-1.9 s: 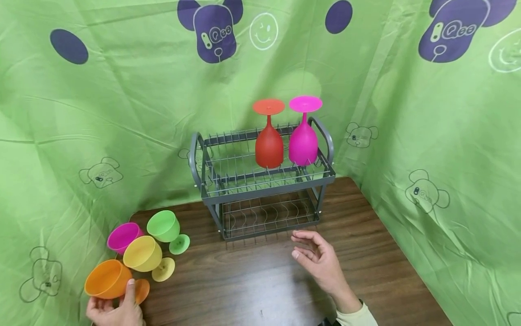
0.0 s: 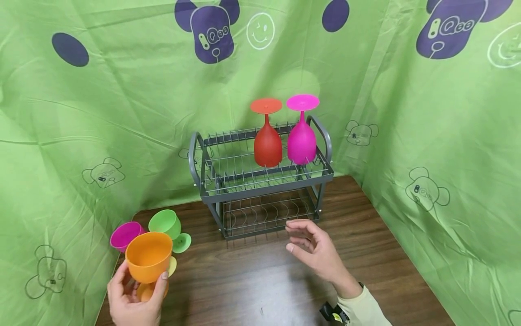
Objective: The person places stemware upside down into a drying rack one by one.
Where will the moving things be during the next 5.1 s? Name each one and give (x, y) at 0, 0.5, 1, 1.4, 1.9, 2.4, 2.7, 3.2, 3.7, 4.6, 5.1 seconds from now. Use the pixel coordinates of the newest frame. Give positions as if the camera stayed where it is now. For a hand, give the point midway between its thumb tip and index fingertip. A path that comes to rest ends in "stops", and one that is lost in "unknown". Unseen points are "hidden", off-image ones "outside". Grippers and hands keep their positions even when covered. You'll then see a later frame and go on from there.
orange plastic wine glass: (150, 264) (195, 253) (229, 257) (239, 260) (240, 262) (240, 255) (239, 247) (237, 240) (233, 242) (229, 237) (211, 218)
left hand: (143, 271) (188, 261) (226, 262) (240, 266) (241, 266) (239, 260) (227, 260) (219, 257) (225, 246) (221, 240) (204, 219)
right hand: (288, 238) (276, 237) (259, 247) (253, 256) (252, 260) (256, 254) (262, 245) (263, 242) (257, 244) (260, 240) (283, 224)

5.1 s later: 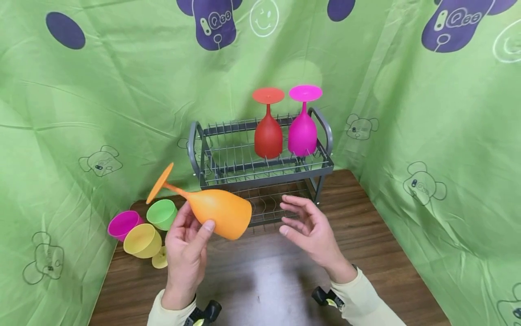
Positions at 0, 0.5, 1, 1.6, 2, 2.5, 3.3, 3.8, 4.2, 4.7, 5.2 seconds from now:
orange plastic wine glass: (212, 209) (204, 175) (205, 142) (218, 131) (226, 131) (232, 134) stops
left hand: (204, 210) (196, 174) (197, 136) (213, 123) (223, 126) (227, 131) (227, 134) (227, 133) (213, 132) (184, 170) (152, 215)
right hand: (283, 216) (319, 186) (334, 165) (326, 156) (325, 155) (323, 154) (324, 152) (326, 153) (327, 155) (320, 181) (289, 216)

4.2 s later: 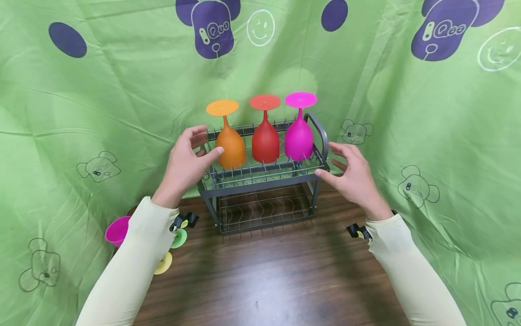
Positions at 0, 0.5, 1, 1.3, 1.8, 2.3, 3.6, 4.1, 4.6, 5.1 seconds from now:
yellow plastic wine glass: (164, 263) (164, 263) (164, 263) (164, 263) (164, 263) (140, 248) (160, 246) (195, 246) (227, 252) (241, 253)
left hand: (212, 137) (183, 173) (151, 218) (133, 237) (124, 255) (135, 252) (155, 248) (190, 249) (227, 254) (241, 256)
right hand: (323, 158) (315, 184) (286, 218) (275, 230) (261, 244) (260, 248) (266, 237) (257, 239) (251, 245) (247, 251)

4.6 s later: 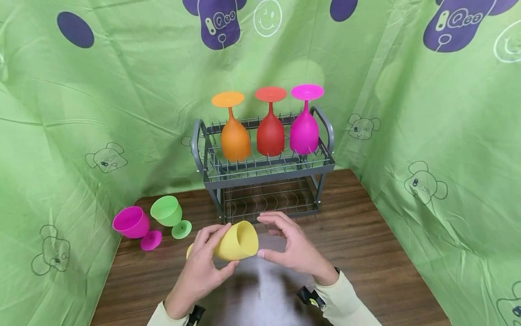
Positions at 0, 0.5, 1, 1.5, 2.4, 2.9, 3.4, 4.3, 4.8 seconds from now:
yellow plastic wine glass: (233, 244) (247, 245) (250, 246) (248, 238) (248, 225) (244, 229) (240, 232) (244, 227) (254, 220)
left hand: (232, 246) (246, 249) (248, 248) (246, 243) (226, 239) (228, 233) (232, 236) (239, 231) (252, 221)
right hand: (256, 238) (252, 244) (256, 243) (260, 236) (273, 226) (267, 231) (264, 236) (293, 212) (325, 173)

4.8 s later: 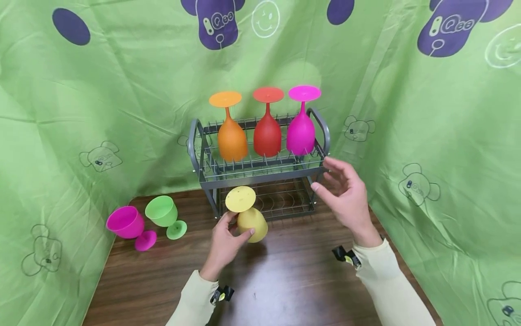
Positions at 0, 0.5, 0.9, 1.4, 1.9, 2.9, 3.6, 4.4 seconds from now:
yellow plastic wine glass: (250, 220) (256, 205) (259, 194) (264, 191) (276, 196) (293, 196) stops
left hand: (248, 221) (253, 205) (257, 195) (263, 192) (276, 196) (293, 198) (284, 201) (246, 215)
right hand: (321, 173) (320, 149) (319, 148) (319, 149) (320, 149) (321, 150) (321, 151) (319, 185)

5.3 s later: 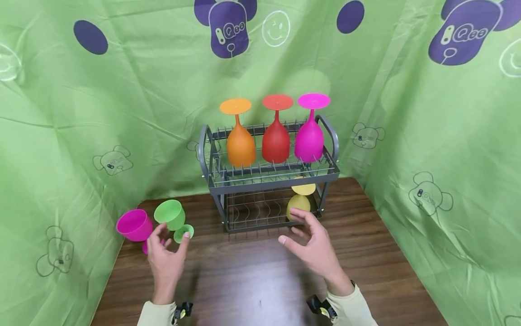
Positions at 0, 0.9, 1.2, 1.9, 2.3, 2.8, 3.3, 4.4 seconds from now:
magenta plastic wine glass: (137, 228) (137, 228) (139, 227) (134, 230) (129, 234) (137, 237) (181, 244) (237, 261)
left hand: (172, 230) (127, 239) (129, 236) (128, 234) (123, 240) (132, 243) (175, 247) (237, 265)
right hand: (284, 225) (274, 238) (272, 241) (271, 245) (269, 245) (272, 244) (274, 244) (254, 258)

